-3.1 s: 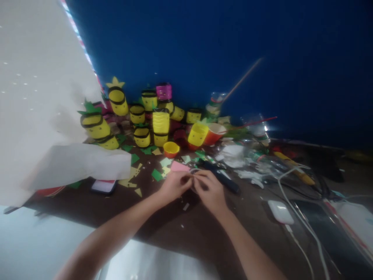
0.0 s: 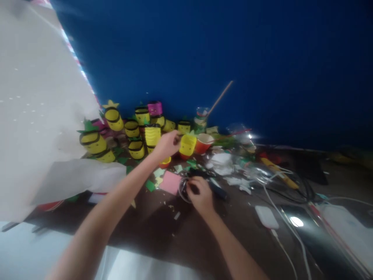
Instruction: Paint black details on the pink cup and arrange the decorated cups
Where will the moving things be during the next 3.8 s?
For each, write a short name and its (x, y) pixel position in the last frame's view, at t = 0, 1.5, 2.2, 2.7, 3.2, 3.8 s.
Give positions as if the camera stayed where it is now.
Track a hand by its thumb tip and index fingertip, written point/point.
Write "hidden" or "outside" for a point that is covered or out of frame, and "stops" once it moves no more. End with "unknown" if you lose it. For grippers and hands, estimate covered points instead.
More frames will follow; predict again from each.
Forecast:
left hand: (179, 145)/(182, 136) (183, 136)/(186, 125) (185, 138)/(187, 127) (186, 138)/(188, 127) (186, 140)/(186, 127) (185, 136)/(189, 126)
right hand: (189, 183)/(188, 184) (195, 153)/(195, 153) (195, 154)/(193, 153) (195, 153)/(194, 152) (199, 153)/(201, 154) (202, 182)/(201, 180)

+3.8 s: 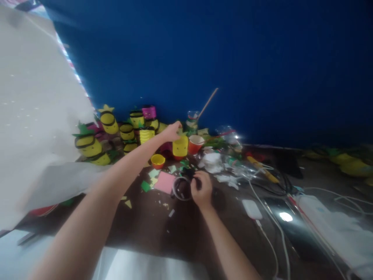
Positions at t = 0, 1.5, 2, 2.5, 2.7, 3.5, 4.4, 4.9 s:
white paper sheet: (65, 182) (70, 183) (53, 190) (39, 186) (37, 188) (52, 175) stops
left hand: (177, 138)/(181, 128) (96, 175)/(110, 164) (51, 169)/(63, 165) (68, 181)/(78, 176) (65, 179)/(74, 169) (49, 130)/(55, 125) (103, 103)/(101, 100) (104, 107)/(102, 109)
right hand: (194, 180)/(193, 178) (193, 178)/(192, 177) (195, 178)/(194, 177) (194, 179)/(193, 177) (193, 179)/(191, 177) (194, 189)/(196, 179) (189, 189)/(189, 180) (188, 190)/(188, 181)

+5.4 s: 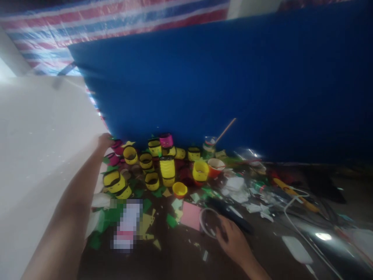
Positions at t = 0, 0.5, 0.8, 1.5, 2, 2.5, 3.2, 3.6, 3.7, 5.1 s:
pink cup with black rim: (117, 146) (107, 141) (108, 142) (195, 225) (193, 222) (184, 235) (181, 237) (185, 239) (185, 238) (129, 235)
green paper leaf topper: (111, 138) (100, 131) (98, 130) (193, 211) (198, 209) (199, 239) (201, 243) (205, 247) (206, 246) (143, 190)
left hand: (114, 141)/(113, 138) (102, 135)/(100, 131) (103, 135)/(102, 127) (192, 216)/(195, 201) (198, 250)/(186, 208) (188, 255)/(189, 228) (182, 257)/(194, 241) (187, 260)/(200, 245) (187, 259)/(201, 245) (133, 250)/(111, 229)
right hand: (218, 227)/(215, 216) (217, 227)/(215, 217) (218, 228)/(215, 220) (196, 249)/(209, 206) (204, 245)/(207, 214) (194, 242)/(192, 224) (191, 239)/(185, 230) (197, 241)/(189, 234) (198, 241)/(190, 234) (140, 190)/(138, 188)

